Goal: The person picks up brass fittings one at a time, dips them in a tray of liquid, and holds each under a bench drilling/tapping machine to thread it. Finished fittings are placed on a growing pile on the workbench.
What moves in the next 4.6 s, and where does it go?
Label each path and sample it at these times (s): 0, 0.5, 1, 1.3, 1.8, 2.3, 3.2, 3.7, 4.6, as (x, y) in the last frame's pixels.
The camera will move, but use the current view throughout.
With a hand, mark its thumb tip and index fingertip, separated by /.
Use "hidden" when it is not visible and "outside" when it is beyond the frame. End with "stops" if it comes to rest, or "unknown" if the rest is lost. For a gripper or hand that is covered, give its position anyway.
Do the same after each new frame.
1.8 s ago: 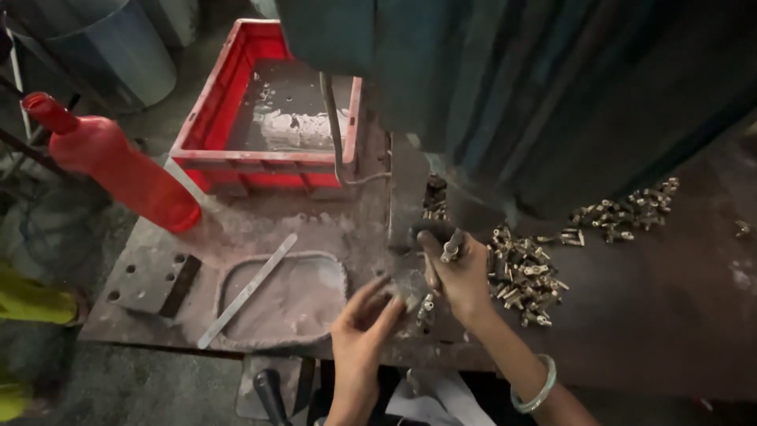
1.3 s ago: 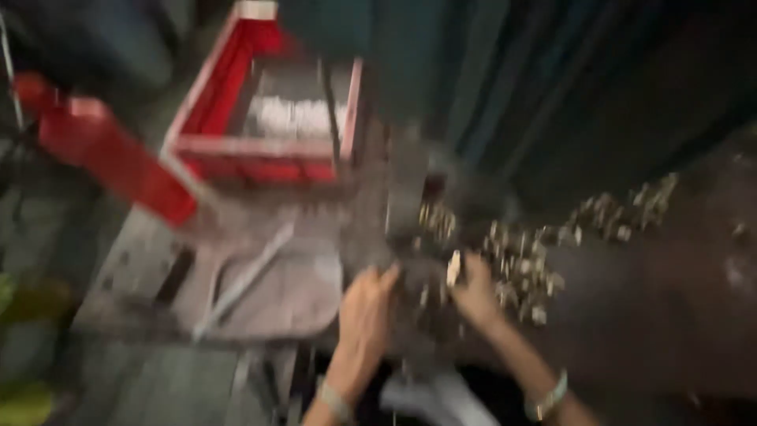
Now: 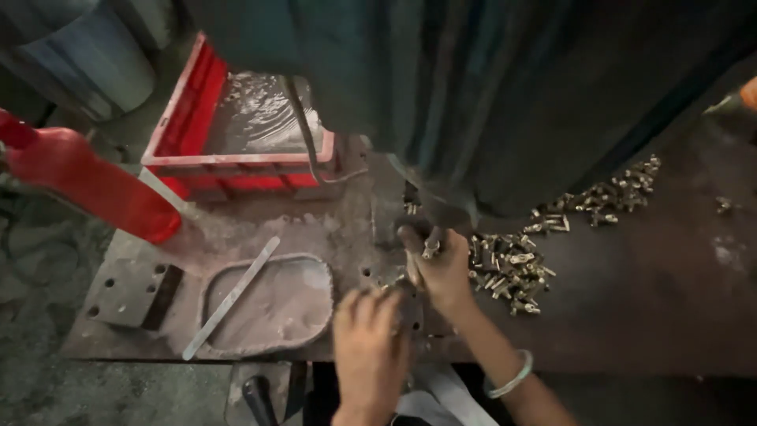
dark round fitting holder: (416, 233) (407, 239) (400, 248) (404, 242) (407, 243) (411, 230) (404, 235) (413, 229) (409, 240)
brass valve fitting: (432, 246) (435, 244) (428, 251) (434, 245) (431, 249) (414, 254) (413, 252) (421, 246) (422, 255)
left hand: (412, 328)/(402, 291) (470, 312)/(469, 300) (416, 347)/(426, 323) (392, 347)/(403, 305) (470, 316)/(475, 297) (299, 333)/(300, 319) (377, 348)/(371, 339) (376, 329)/(368, 322) (371, 318)/(361, 295)
right hand: (401, 241)/(401, 241) (397, 245)/(406, 257) (401, 263)/(395, 250) (402, 261)/(398, 246) (398, 259)/(404, 260) (400, 234)/(406, 250) (396, 237)/(399, 244) (401, 234)/(402, 233) (398, 237)/(398, 240)

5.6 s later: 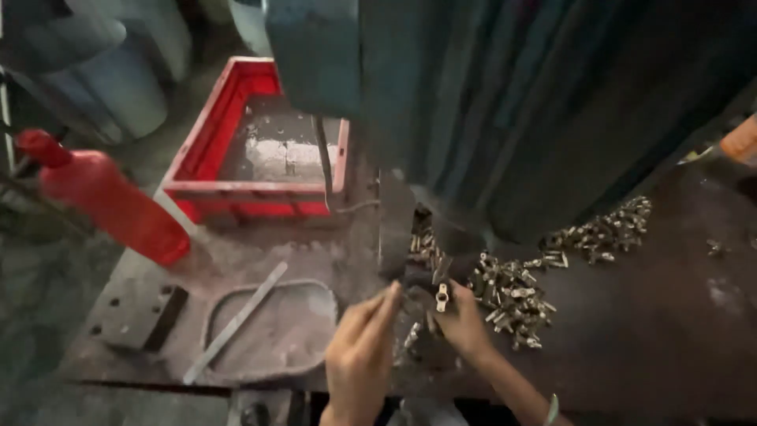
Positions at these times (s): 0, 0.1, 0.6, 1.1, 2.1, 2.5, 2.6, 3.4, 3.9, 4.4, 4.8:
dark round fitting holder: (425, 288) (430, 247) (430, 292) (448, 339) (439, 243) (422, 246) (420, 248) (427, 249) (422, 251) (440, 236) (425, 241)
brass valve fitting: (442, 297) (448, 253) (450, 298) hidden hidden hidden hidden hidden hidden hidden hidden
brass valve fitting: (412, 337) (412, 337) (412, 337) (412, 337) (469, 249) (460, 252) (457, 258) (466, 252) (461, 258) (463, 258) (426, 257)
left hand: (391, 301)/(401, 269) (390, 291)/(391, 257) (395, 305)/(404, 276) (365, 340)/(368, 322) (431, 342)/(425, 301) (494, 283)/(502, 267) (491, 288)/(498, 277) (427, 358)/(442, 324) (442, 331)/(448, 308) (428, 370)/(433, 354) (321, 340)/(325, 322)
right hand: (424, 284)/(425, 264) (421, 277)/(419, 259) (439, 289)/(444, 272) (452, 364)/(449, 334) (428, 237)/(433, 257) (412, 243)/(428, 268) (407, 246)/(429, 274) (416, 262)/(421, 269) (412, 255)/(416, 264) (431, 235)/(442, 254) (419, 237)/(420, 255)

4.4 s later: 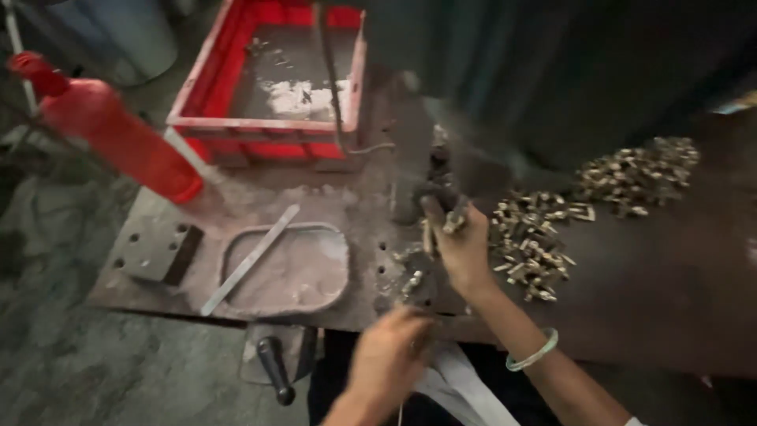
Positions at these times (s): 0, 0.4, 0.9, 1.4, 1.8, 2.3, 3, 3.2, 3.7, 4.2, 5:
dark round fitting holder: (436, 201) (420, 205) (427, 205) (423, 204) (426, 203) (427, 211) (422, 281) (436, 325) (436, 266) (412, 212) (420, 218)
brass valve fitting: (454, 219) (384, 214) (392, 216) (401, 226) (421, 218) (431, 213) (415, 265) hidden hidden hidden hidden
brass valve fitting: (412, 284) (412, 284) (412, 284) (412, 284) (412, 284) (412, 284) (412, 284) (412, 284) (426, 258) (426, 210) (441, 227)
left hand: (419, 335)/(424, 320) (312, 304)/(316, 286) (368, 313)/(365, 300) (391, 308)/(384, 299) (396, 267)/(396, 249) (382, 296)/(373, 273) (410, 289)/(405, 267) (367, 318)/(368, 306) (430, 274)/(421, 251) (398, 309)/(391, 278) (492, 271)/(497, 252)
right hand: (426, 200)/(438, 220) (413, 201)/(414, 220) (415, 203)/(412, 213) (414, 202)/(415, 216) (412, 203)/(416, 221) (412, 211)/(408, 218) (435, 293)/(436, 263) (444, 340)/(436, 310) (426, 279)/(430, 258) (404, 211)/(411, 218) (409, 217)/(414, 236)

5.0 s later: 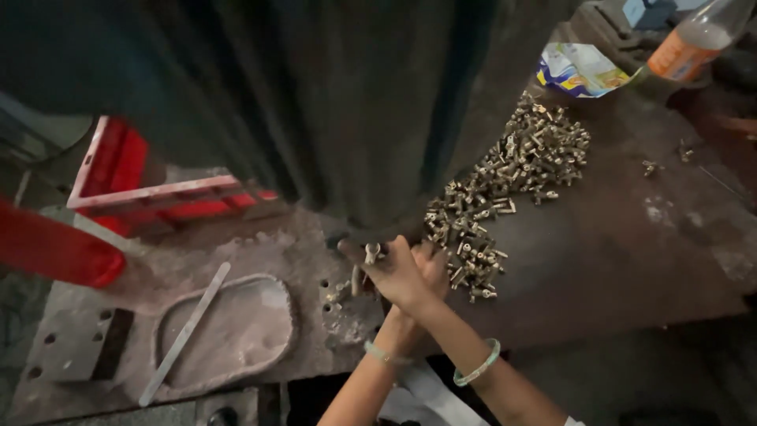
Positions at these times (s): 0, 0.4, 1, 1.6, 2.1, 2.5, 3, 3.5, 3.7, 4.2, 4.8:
dark round fitting holder: (355, 247) (346, 253) (356, 246) (358, 239) (354, 233) (355, 242) (358, 237) (358, 242) (362, 250) (376, 300) (376, 300)
brass valve fitting: (373, 253) (365, 245) (366, 256) (358, 252) (356, 251) (359, 257) (363, 249) (368, 252) (359, 247) hidden hidden
left hand: (442, 278)/(443, 258) (357, 342)/(357, 318) (379, 373)/(383, 360) (265, 343)/(267, 331) (340, 348)/(333, 342) (350, 340)/(343, 327) (343, 309)/(336, 289) (325, 313)/(309, 284) (344, 297)/(336, 266) (356, 334)/(352, 312) (352, 320)/(343, 306)
right hand: (343, 248)/(353, 266) (341, 267)/(350, 269) (340, 245)/(339, 245) (343, 237)/(344, 244) (343, 236)/(342, 241) (342, 241)/(344, 244) (344, 240)/(343, 245) (346, 243)/(352, 254) (363, 268)/(360, 257) (387, 313)/(383, 284) (372, 320)/(370, 295)

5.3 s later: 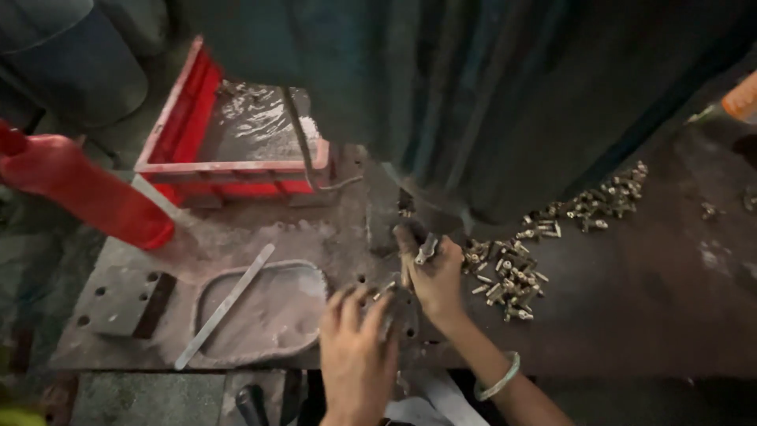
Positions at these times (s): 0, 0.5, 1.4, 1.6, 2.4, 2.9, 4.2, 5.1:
dark round fitting holder: (413, 237) (390, 250) (394, 249) (396, 244) (396, 238) (400, 235) (391, 242) (406, 316)
brass valve fitting: (426, 251) (409, 251) (418, 245) (420, 244) (411, 250) (414, 248) (409, 248) (292, 228)
left hand: (399, 331)/(390, 294) (431, 275)/(448, 261) (405, 322)/(409, 296) (448, 325)/(447, 313) (294, 330)/(296, 319) (362, 355)/(357, 344) (368, 297)/(349, 262) (298, 302)/(301, 284)
right hand: (400, 237)/(407, 252) (376, 253)/(396, 268) (390, 259)/(390, 260) (382, 257)/(389, 263) (385, 237)/(384, 244) (387, 241)/(388, 244) (385, 247)/(387, 246) (424, 338)/(408, 322)

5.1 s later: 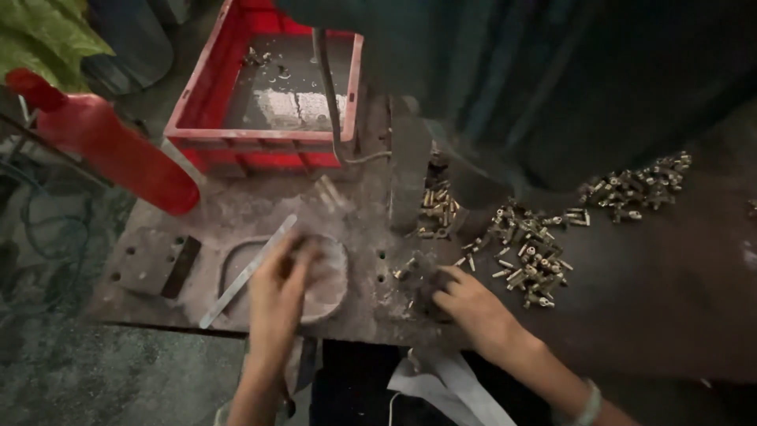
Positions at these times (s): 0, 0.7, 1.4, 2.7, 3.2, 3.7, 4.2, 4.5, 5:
dark round fitting holder: (435, 291) (440, 212) (423, 221) (438, 214) (435, 210) (435, 208) (435, 210) stops
brass valve fitting: hidden (456, 225) (442, 234) (457, 224) stops
left hand: (332, 268)/(334, 250) (431, 276)/(401, 230) (484, 275)/(474, 258) (470, 326)/(473, 308) (325, 300)/(329, 285) (373, 316)/(371, 306) (402, 316)/(395, 306) (410, 281)/(403, 262) (395, 302)/(387, 278)
right hand: (452, 314)/(437, 297) (431, 213)/(430, 219) (413, 218)/(424, 227) (427, 215)/(428, 217) (425, 210)/(423, 212) (424, 212)/(419, 212) (422, 215)/(421, 221) (428, 207)/(431, 219) (430, 207)/(427, 213)

